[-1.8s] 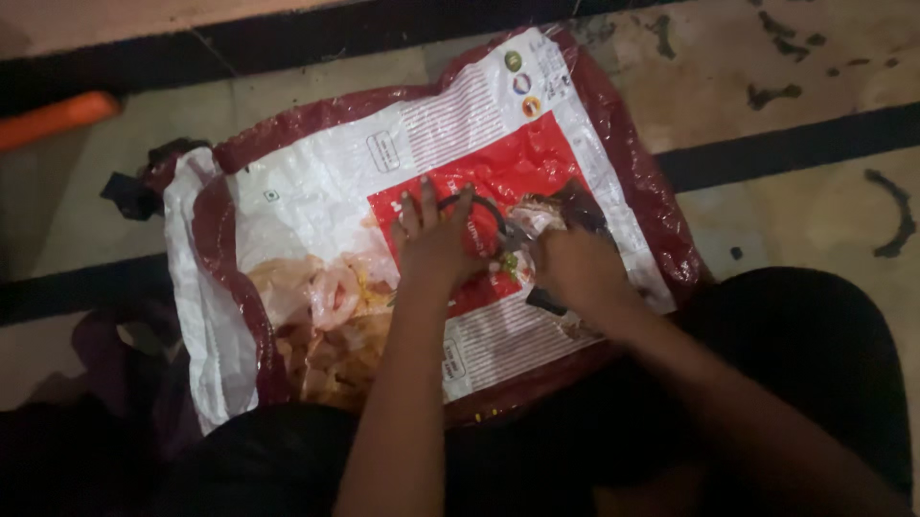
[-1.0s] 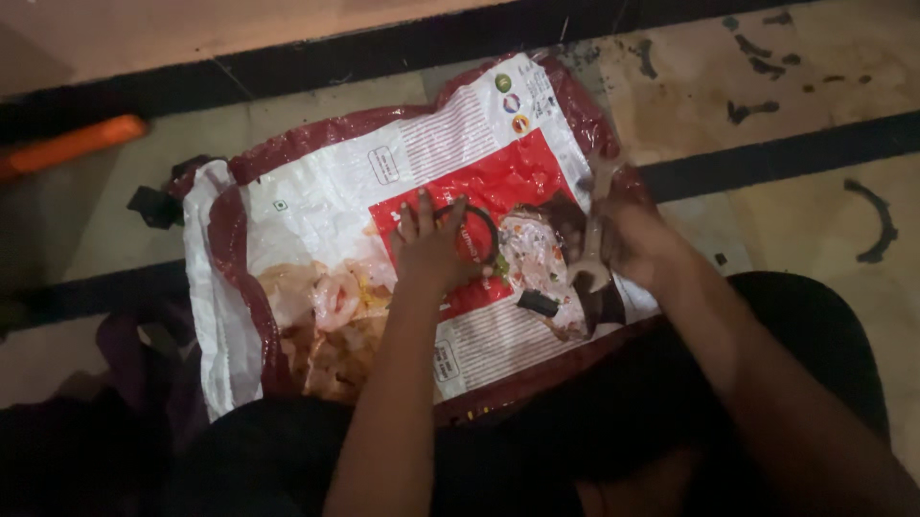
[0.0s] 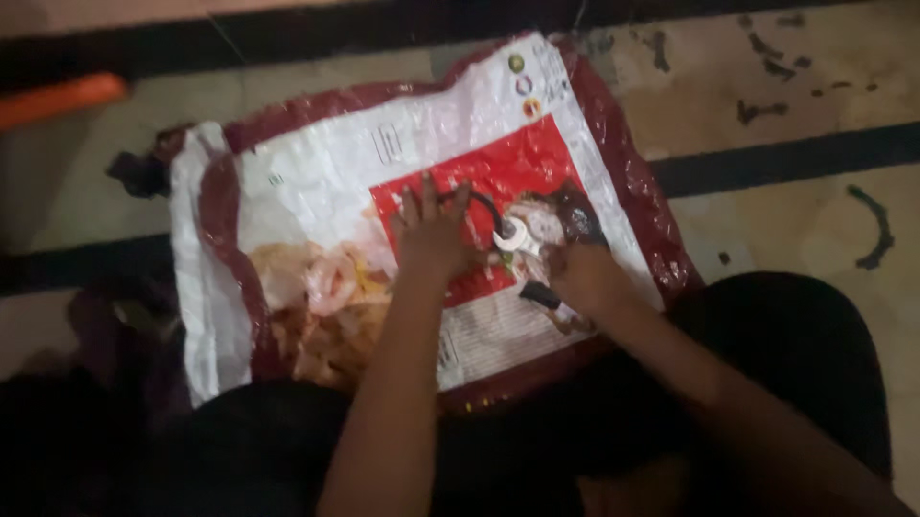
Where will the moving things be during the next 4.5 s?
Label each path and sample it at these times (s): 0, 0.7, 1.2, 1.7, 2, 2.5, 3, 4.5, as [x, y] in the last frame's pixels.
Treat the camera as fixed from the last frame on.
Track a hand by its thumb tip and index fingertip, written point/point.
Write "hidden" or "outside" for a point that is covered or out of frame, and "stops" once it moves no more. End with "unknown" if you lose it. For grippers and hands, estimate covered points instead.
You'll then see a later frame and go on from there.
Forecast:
metal open-ended wrench: [558, 257] [566, 237] [567, 216] [585, 206] [558, 218] [565, 202] [551, 261] [557, 226]
right hand: [543, 242]/[558, 261] [560, 237]/[565, 236] [561, 213]/[566, 205] [573, 218]/[573, 216] [559, 219]/[558, 197] [562, 223]/[562, 210] [555, 260]/[564, 262] [549, 222]/[562, 226]

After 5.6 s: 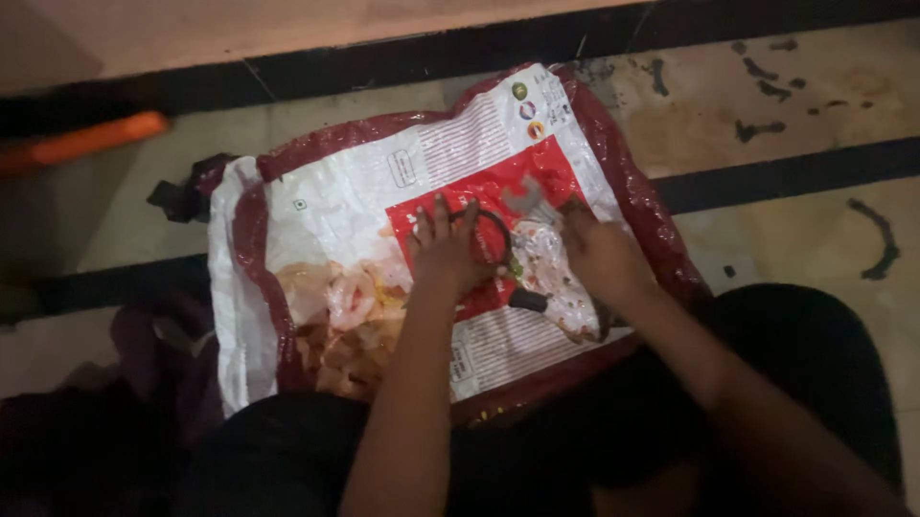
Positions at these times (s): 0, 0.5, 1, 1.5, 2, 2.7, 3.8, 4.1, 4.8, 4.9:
metal open-ended wrench: [569, 234] [573, 241] [559, 265] [564, 234] [571, 232] [563, 254] [565, 269] [582, 210] [578, 245] [574, 244]
left hand: [504, 273]/[471, 196] [504, 276]/[470, 199] [503, 277]/[468, 199] [503, 276]/[470, 198] [500, 275]/[465, 199] [501, 281]/[466, 195] [496, 284]/[471, 197] [495, 283]/[469, 197] [495, 287]/[469, 198] [491, 290]/[472, 202]
right hand: [563, 227]/[569, 227] [552, 236]/[565, 220] [539, 260]/[548, 256] [555, 226]/[562, 221] [556, 220]/[554, 206] [550, 251]/[543, 235] [549, 266]/[553, 263] [565, 208]/[570, 210] [560, 231]/[558, 215] [556, 240]/[552, 221]

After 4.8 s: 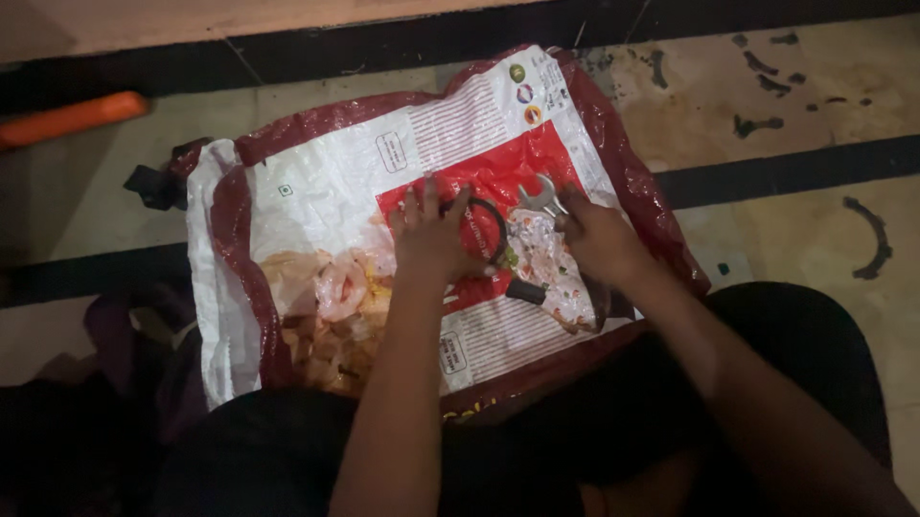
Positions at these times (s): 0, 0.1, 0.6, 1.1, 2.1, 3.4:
metal open-ended wrench: [578, 233] [573, 232] [562, 247] [575, 235] [564, 242] [558, 230]
left hand: [492, 277]/[464, 184] [487, 280]/[467, 189] [486, 272]/[465, 181] [490, 266]/[464, 179] [492, 267]/[463, 182] [503, 257]/[461, 180]
right hand: [559, 219]/[557, 202] [555, 228]/[550, 209] [551, 237]/[550, 233] [558, 224]/[557, 220] [551, 237]/[547, 228] [546, 221]/[543, 211]

